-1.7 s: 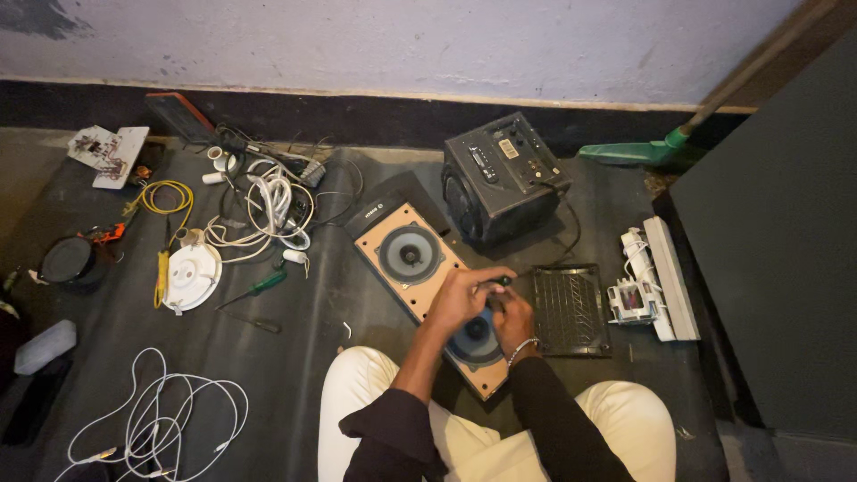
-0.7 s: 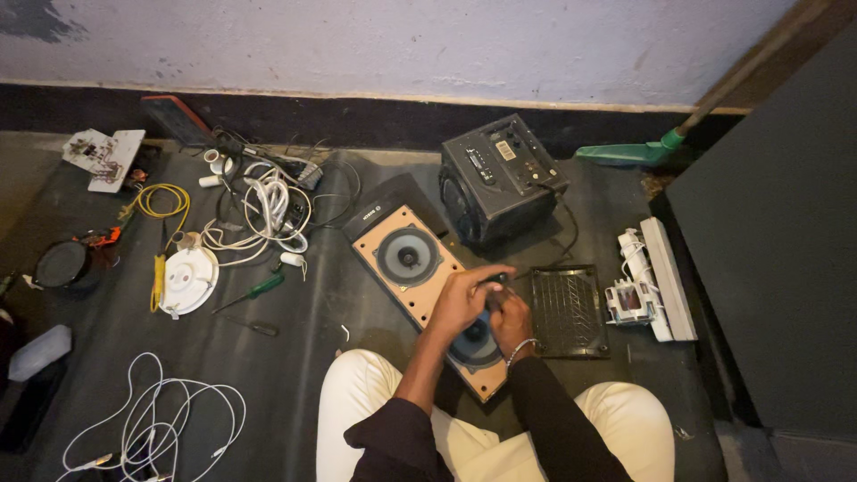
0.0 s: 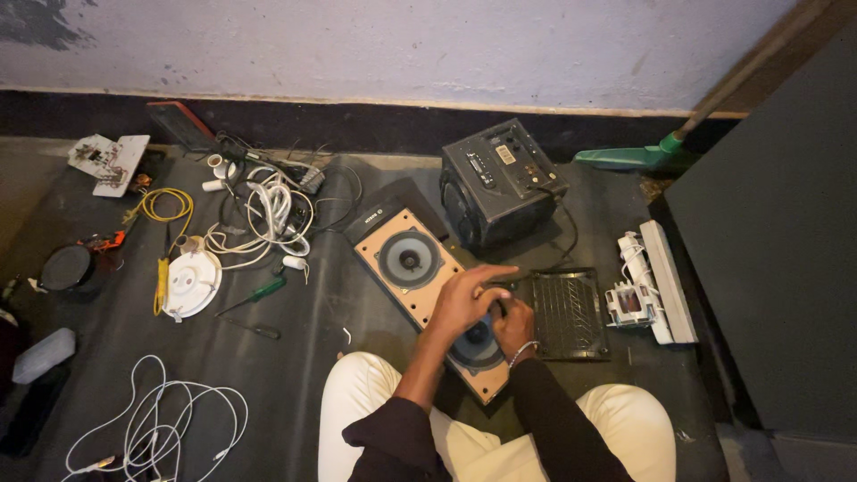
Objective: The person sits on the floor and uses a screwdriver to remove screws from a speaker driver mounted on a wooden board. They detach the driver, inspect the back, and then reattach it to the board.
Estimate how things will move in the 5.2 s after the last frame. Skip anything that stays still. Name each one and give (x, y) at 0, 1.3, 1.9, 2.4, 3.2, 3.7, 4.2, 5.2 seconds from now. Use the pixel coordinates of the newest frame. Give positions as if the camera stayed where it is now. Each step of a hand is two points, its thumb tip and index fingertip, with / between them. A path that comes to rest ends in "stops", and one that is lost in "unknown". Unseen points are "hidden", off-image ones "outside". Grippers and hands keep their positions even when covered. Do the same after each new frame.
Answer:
left hand: (504, 296)/(511, 268) (494, 289)/(501, 273) (498, 297)/(506, 267) (505, 292)/(489, 267) (507, 291)/(477, 275) (494, 286)/(505, 270) (500, 290)/(515, 264) (501, 288)/(500, 269)

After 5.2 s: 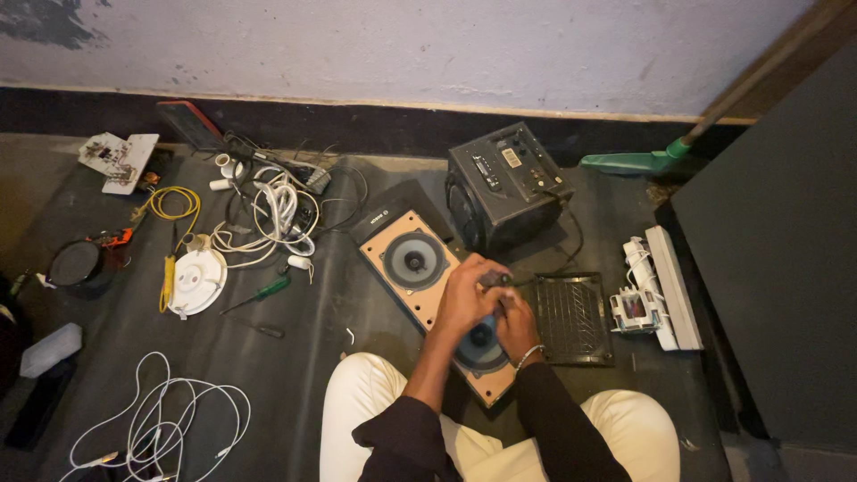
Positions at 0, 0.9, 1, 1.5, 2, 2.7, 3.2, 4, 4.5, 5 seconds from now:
green-handled screwdriver: (501, 285) (492, 288) (483, 276) (441, 304) (430, 334) (414, 334) (420, 342) (422, 340) hidden hidden
round black speaker driver: (481, 340) (481, 340) (481, 340) (481, 340) (481, 340) (475, 335) (474, 338) (473, 336) (497, 314) (510, 315)
left hand: (508, 290)/(507, 271) (510, 293)/(492, 276) (500, 278)/(480, 263) (449, 303)/(439, 298) (433, 334)/(436, 331) (419, 333)/(413, 330) (426, 339)/(422, 334) (451, 341)/(438, 324) (434, 335)/(436, 319) (454, 337)/(447, 319)
right hand: (497, 304)/(496, 292) (497, 304)/(495, 296) (495, 301)/(493, 292) (493, 300)/(491, 296) (499, 301)/(498, 290) (453, 376)/(453, 368) (474, 357)/(494, 322) (472, 381)/(488, 312) (503, 344)/(515, 297) (554, 318)/(506, 313)

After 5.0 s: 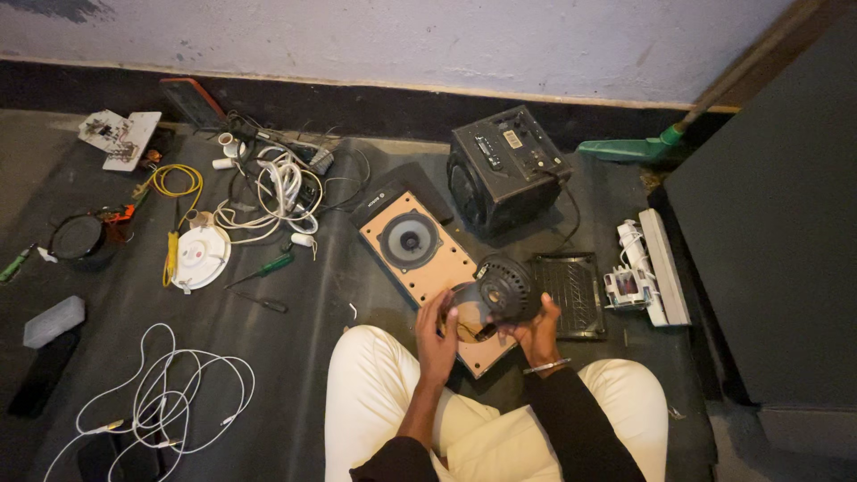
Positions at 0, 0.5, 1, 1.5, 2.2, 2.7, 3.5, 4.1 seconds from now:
round black speaker driver: (506, 289) (512, 285) (528, 275) (527, 275) (523, 276) (515, 276) stops
left hand: (453, 308)/(447, 292) (437, 304)/(432, 294) (456, 315)/(449, 303) (460, 325)/(455, 311) (445, 310)/(437, 303) (436, 309)/(430, 301) (435, 305)/(430, 302) (463, 316)/(458, 302)
right hand: (549, 291)/(503, 287) (559, 288)/(510, 279) (566, 290)/(526, 271) (565, 291)/(523, 271) (556, 289)/(520, 272) (543, 291)/(512, 276) (539, 290)/(510, 280) (533, 292)/(510, 282)

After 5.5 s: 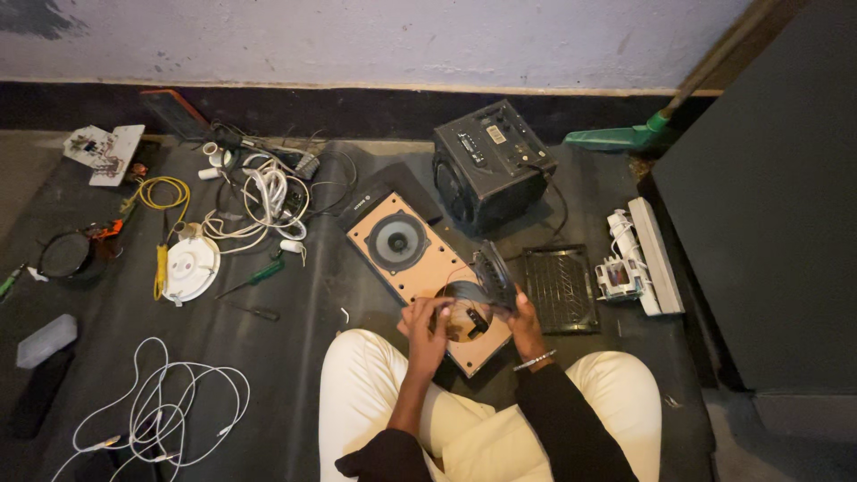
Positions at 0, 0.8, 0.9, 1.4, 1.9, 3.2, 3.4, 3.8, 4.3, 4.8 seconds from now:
round black speaker driver: (494, 277) (491, 282) (490, 281) (491, 281) (483, 289) (465, 306) stops
left hand: (448, 311)/(450, 304) (472, 322)/(464, 309) (474, 309)/(466, 300) (469, 304)/(464, 292) (443, 310)/(442, 308) (448, 313)/(444, 312) (447, 314)/(445, 312) (448, 313)/(447, 311) (447, 316)/(445, 310) (457, 321)/(454, 317)
right hand: (521, 293)/(497, 278) (520, 297)/(494, 277) (519, 298)/(494, 278) (518, 295)/(496, 274) (511, 299)/(492, 284) (462, 326)/(479, 283) (466, 328)/(481, 277) (469, 324)/(477, 277) (466, 323)/(474, 285) (471, 335)/(475, 277)

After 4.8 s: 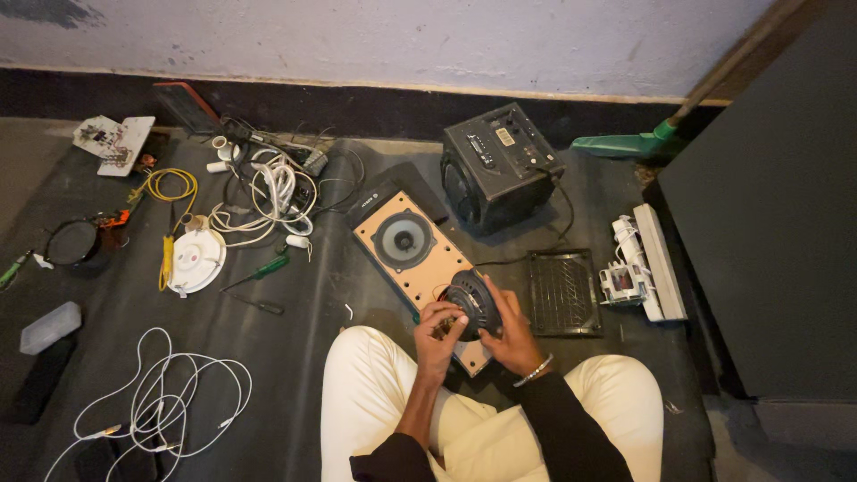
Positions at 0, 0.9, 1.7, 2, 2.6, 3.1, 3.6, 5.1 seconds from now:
right hand: (479, 333)/(485, 275) (479, 337)/(500, 295) (489, 332)/(489, 322) stops

